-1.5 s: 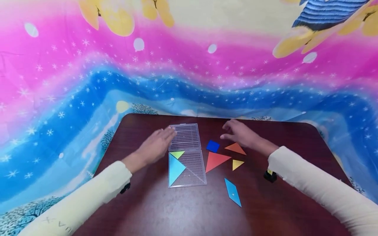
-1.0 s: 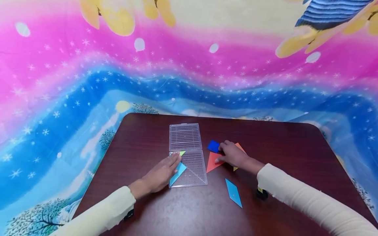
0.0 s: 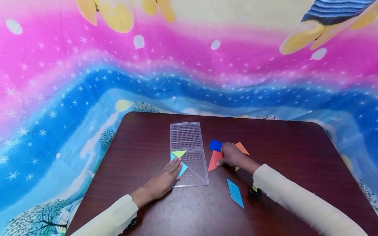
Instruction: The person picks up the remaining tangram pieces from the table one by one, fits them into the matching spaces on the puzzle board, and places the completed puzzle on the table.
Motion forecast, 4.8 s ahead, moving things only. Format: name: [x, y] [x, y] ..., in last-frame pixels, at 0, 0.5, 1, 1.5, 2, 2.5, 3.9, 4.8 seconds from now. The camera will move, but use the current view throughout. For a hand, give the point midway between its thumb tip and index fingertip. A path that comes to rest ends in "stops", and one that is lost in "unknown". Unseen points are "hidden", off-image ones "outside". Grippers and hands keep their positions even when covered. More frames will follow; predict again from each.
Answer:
large red triangle: [217, 159] [219, 156] [220, 154] [217, 154] [217, 153] [215, 153] [207, 155] [204, 160]
right hand: [221, 160] [223, 156] [223, 151] [221, 150] [221, 149] [218, 149] [211, 151] [207, 156]

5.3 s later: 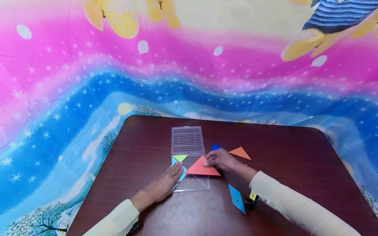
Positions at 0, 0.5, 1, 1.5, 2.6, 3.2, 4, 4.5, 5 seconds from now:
large red triangle: [203, 168] [199, 173] [196, 177] [194, 179] [191, 182] stops
right hand: [205, 164] [201, 168] [198, 171] [196, 175] [192, 179] stops

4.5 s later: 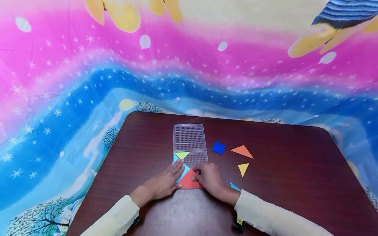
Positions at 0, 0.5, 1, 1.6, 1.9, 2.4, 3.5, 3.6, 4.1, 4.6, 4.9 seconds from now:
light blue parallelogram: [234, 186] [234, 186] [234, 186] [234, 186] [234, 186] [234, 186] [234, 186] [232, 189] [224, 182] [220, 175] [217, 170]
right hand: [193, 175] [193, 175] [194, 177] [194, 181] [193, 180] [194, 179] [230, 189] [232, 192] [235, 191] [228, 184] [222, 177]

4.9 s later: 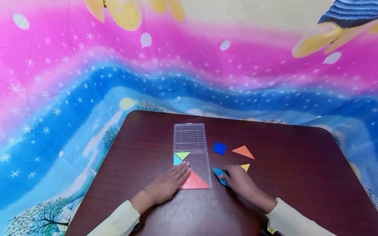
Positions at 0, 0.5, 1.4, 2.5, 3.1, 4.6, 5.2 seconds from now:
light blue parallelogram: [221, 177] [211, 169] [206, 168] [205, 169] [205, 171] stops
left hand: [189, 179] [192, 184] [195, 184] stops
right hand: [223, 178] [212, 166] [208, 164] [206, 166] [206, 167] [206, 170] [206, 172]

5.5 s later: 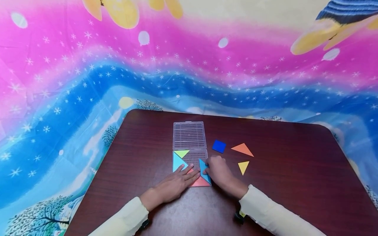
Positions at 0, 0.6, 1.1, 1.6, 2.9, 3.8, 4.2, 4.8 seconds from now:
dark blue square: [219, 146] [219, 146] [219, 146] [219, 146] [219, 140] [218, 140] [214, 142] [209, 144]
left hand: [196, 180] [196, 180] [196, 180] [194, 175] [187, 168] stops
right hand: [205, 171] [205, 169] [206, 170] [209, 162] [220, 143] [220, 137] [216, 139] [211, 141]

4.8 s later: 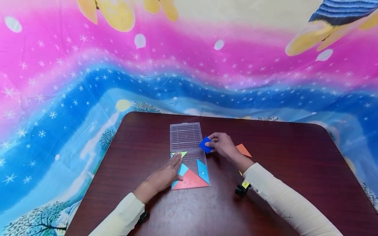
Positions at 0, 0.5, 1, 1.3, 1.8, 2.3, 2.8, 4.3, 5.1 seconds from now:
dark blue square: [207, 145] [204, 147] [200, 150] [198, 151] [196, 153] [193, 155] [190, 156] [188, 159] [188, 159]
right hand: [209, 142] [205, 144] [202, 147] [200, 148] [198, 151] [195, 151] [192, 154] stops

